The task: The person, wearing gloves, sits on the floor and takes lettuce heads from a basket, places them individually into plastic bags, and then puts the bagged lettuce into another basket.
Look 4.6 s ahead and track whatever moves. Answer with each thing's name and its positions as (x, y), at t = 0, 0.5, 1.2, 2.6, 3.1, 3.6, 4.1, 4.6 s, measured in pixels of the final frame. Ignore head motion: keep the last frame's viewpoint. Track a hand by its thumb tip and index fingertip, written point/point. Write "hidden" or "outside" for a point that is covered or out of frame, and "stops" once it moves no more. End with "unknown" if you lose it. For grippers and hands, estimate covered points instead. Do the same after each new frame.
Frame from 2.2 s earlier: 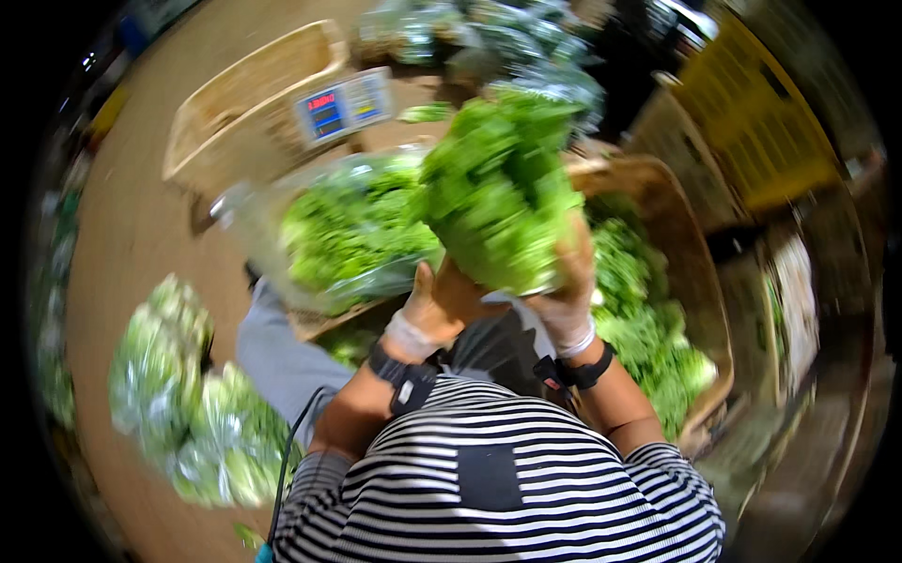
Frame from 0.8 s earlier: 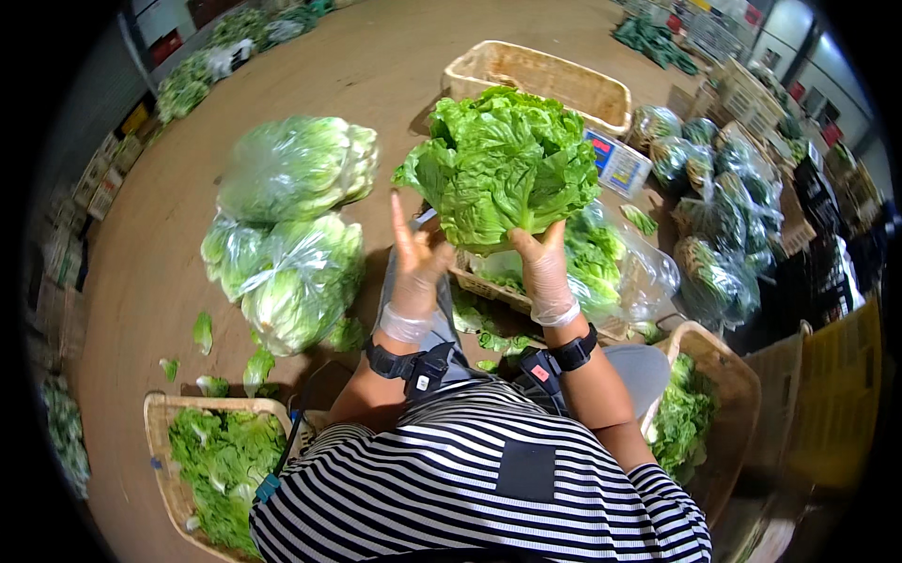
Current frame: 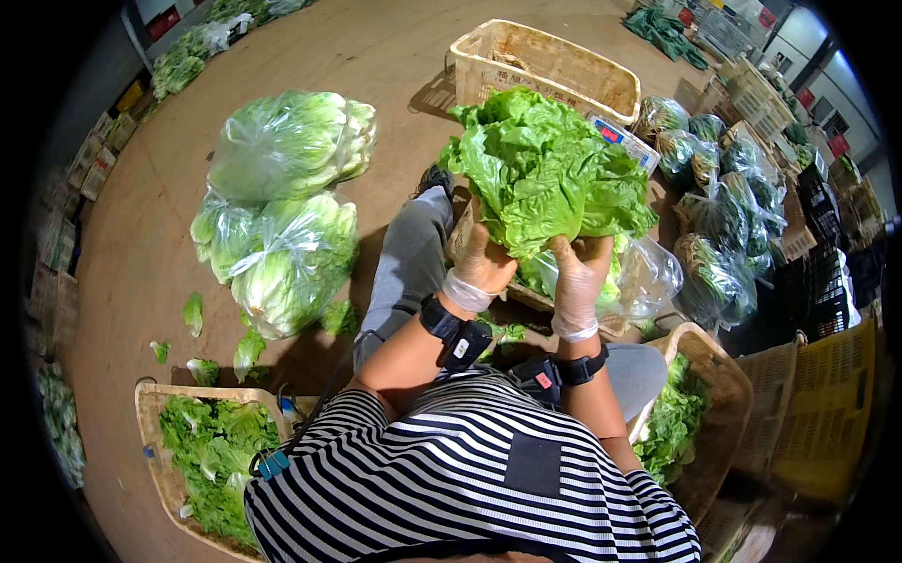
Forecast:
large green lettuce head: (543, 169) (481, 175) (564, 217) (626, 256) (613, 246) (593, 246) (584, 249) (589, 256)
green outer lettuce leaf: (609, 197) (653, 205) hidden hidden hidden hidden hidden hidden
pale-stemmed lettuce leaf: hidden hidden hidden hidden hidden hidden (506, 185) (227, 227)
left hand: (469, 226)/(509, 189) (428, 199)/(483, 173) (536, 287)/(533, 179) (551, 177)/(512, 125) (599, 245)/(603, 221) (588, 247)/(588, 217) (493, 171)/(511, 177) (206, 222)/(224, 207)
right hand: (555, 236)/(582, 213) (618, 228)/(623, 216) (591, 243)/(553, 221) (641, 274)/(656, 267) (609, 268)/(635, 252) (597, 275)/(616, 257) (601, 264)/(615, 257) (610, 250)/(623, 250)

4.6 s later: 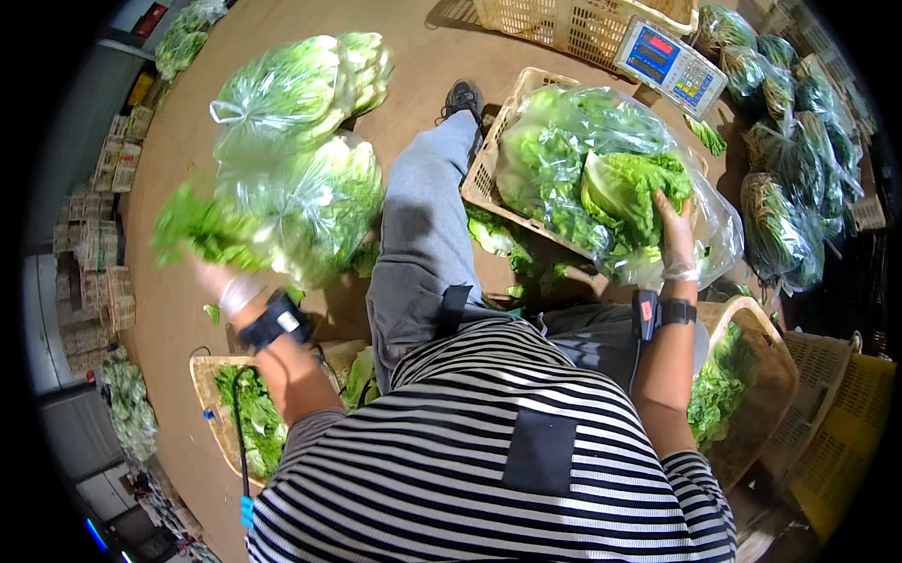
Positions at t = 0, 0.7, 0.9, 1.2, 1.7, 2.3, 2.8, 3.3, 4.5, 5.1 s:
large green lettuce head: (634, 194) (683, 231) (717, 271) (667, 204) (532, 186) (517, 169) (547, 172) stops
broad green lettuce head: hidden hidden hidden hidden hidden hidden hidden hidden (617, 509) (726, 389)
open clear plastic bag: (606, 176) (606, 176) (604, 171) (567, 144) (562, 127) (560, 83) (582, 92) (610, 169) (657, 233) (627, 220)
left hand: (189, 238)/(204, 212) (599, 135)/(598, 100) (595, 139)/(596, 122) (441, 96)/(455, 95) (442, 108)/(470, 93) (385, 53)/(490, 48) (378, 46)/(488, 34) (444, 34)/(449, 27) (604, 284)/(630, 266) (669, 355)/(684, 381)
right hand: (659, 193)/(677, 189) (715, 260)/(722, 253) (746, 314)/(735, 299) (708, 223)/(711, 217) (532, 214)/(561, 180) (511, 205)/(487, 169) (505, 173)/(503, 137) (709, 315)/(733, 303) (619, 533)/(631, 522) (706, 454)/(723, 438)

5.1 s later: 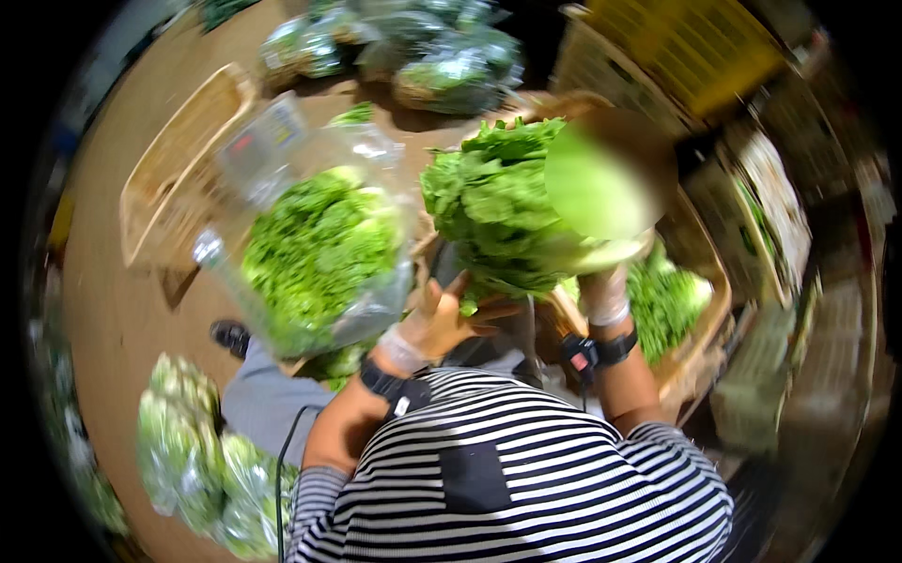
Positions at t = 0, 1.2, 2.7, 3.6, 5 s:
broad green lettuce head: (528, 204) (227, 312) (231, 279) (222, 321) (337, 222)
open clear plastic bag: (317, 253) (317, 253) (317, 253) (317, 253) (257, 249)
broad lettuce leaf: hidden hidden (291, 273) outside hidden
left hand: (421, 281)/(483, 258) (218, 383)/(222, 322) (259, 333)/(262, 288) (233, 381)/(233, 326) (159, 324)/(197, 278)
right hand: (591, 244)/(590, 216) (304, 175)/(280, 167) (324, 251)/(326, 241) (284, 352)/(230, 269) (377, 212)/(352, 183)

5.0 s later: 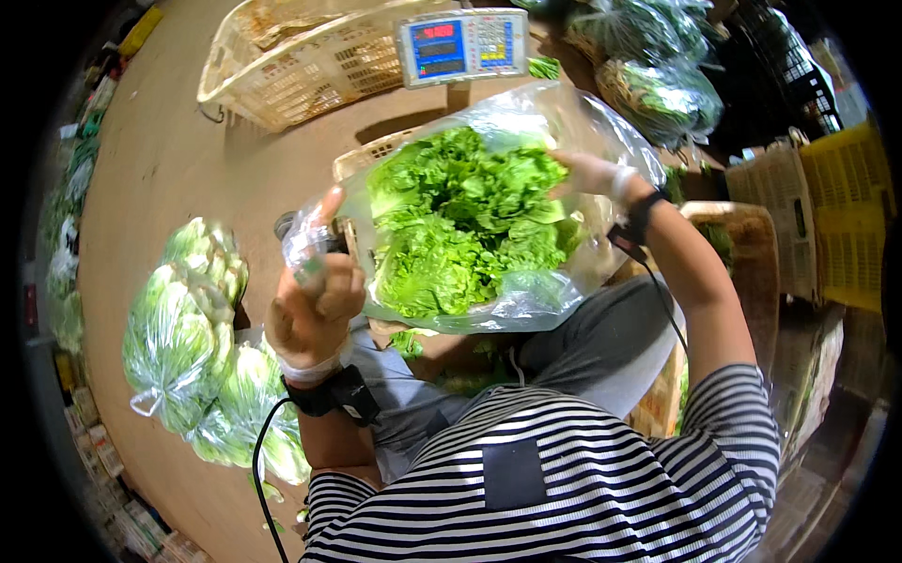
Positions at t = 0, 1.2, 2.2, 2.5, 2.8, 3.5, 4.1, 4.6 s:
broad green lettuce head: (500, 183) (536, 177) stops
open clear plastic bag: (472, 218) (603, 254) (539, 227) (528, 220) (524, 218) (514, 216) (514, 222) (509, 224)
left hand: (268, 293)/(338, 203) (513, 305)/(498, 268) (485, 295)/(479, 276) (488, 294)/(481, 271) (484, 292)/(480, 272) (474, 294)/(474, 276) (456, 302)/(460, 283) (451, 304)/(453, 285)
right hand: (557, 204)/(540, 153) (653, 284)/(649, 261) (645, 280)/(641, 265) (646, 281)/(642, 264) (647, 280)/(644, 262) (666, 371)/(660, 350) (658, 363)/(652, 343) (662, 357)/(662, 348)

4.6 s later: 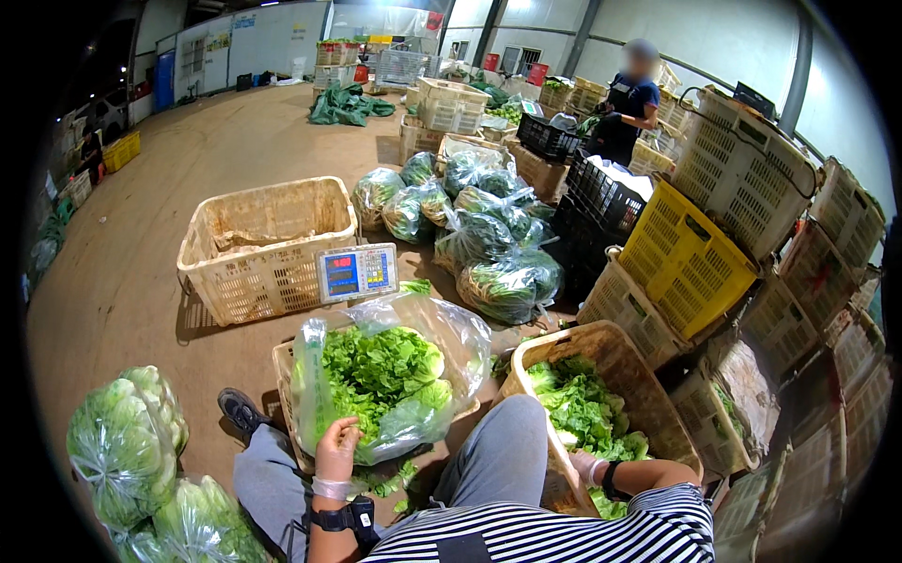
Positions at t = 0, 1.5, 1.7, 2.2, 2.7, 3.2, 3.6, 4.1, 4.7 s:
frilly green lettuce head: hidden (605, 454) (656, 426) (629, 372) (502, 361) (441, 366) (428, 365) (380, 362) (404, 345)
open clear plastic bag: (385, 380) (382, 384) (397, 380) (428, 383) (368, 406) stops
left hand: (354, 431)/(354, 422) (355, 433)/(356, 424) (364, 427)/(368, 420) (404, 437)/(405, 429) (452, 392)/(487, 379) (424, 408)/(419, 378) (430, 416)/(410, 379) (418, 417)/(406, 386) (391, 388)/(419, 363)
right hand: (565, 470)/(563, 464) (630, 458)/(629, 435) (682, 415)/(678, 400) (670, 380)/(670, 371) (506, 437)/(527, 400) (496, 401)/(479, 388) (466, 429)/(481, 405) (487, 391)/(467, 387) (487, 377)/(486, 357)

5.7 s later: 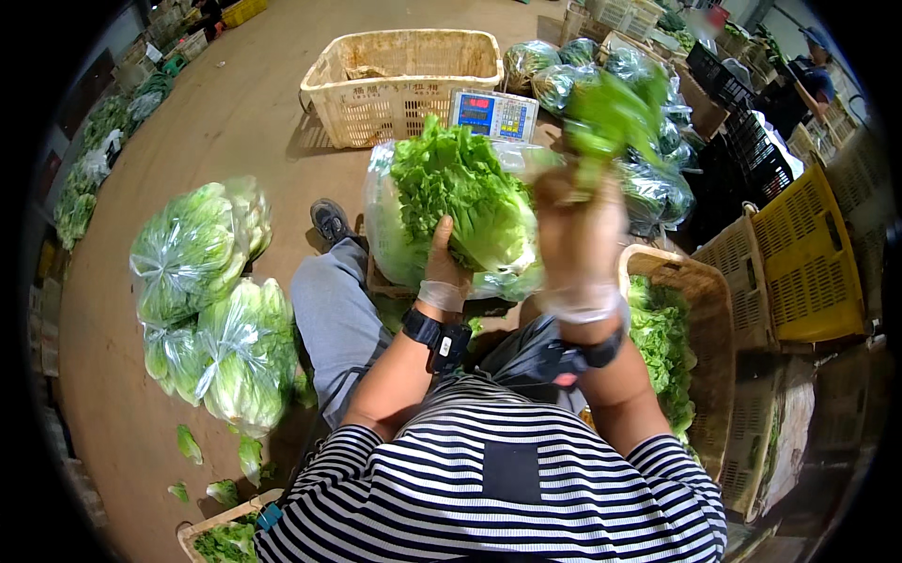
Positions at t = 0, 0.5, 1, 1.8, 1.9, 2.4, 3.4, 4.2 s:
frilly green lettuce head: (465, 200) (437, 182) (540, 196) (501, 206) (503, 205) (558, 223) (509, 197) (512, 184)
left hand: (444, 219)/(474, 209) (440, 233)/(437, 208) (491, 250)/(504, 221) (486, 251)/(505, 238) (487, 250)/(506, 237) (523, 253)/(536, 252) (472, 240)/(502, 232) (481, 222)/(526, 219)
right hand: (604, 181)/(577, 167) (474, 275)/(512, 203) (579, 267)/(574, 237) (542, 272)/(546, 263) (542, 273)/(546, 264) (577, 260)/(567, 245) (525, 236)/(541, 231) (565, 290)/(582, 274)

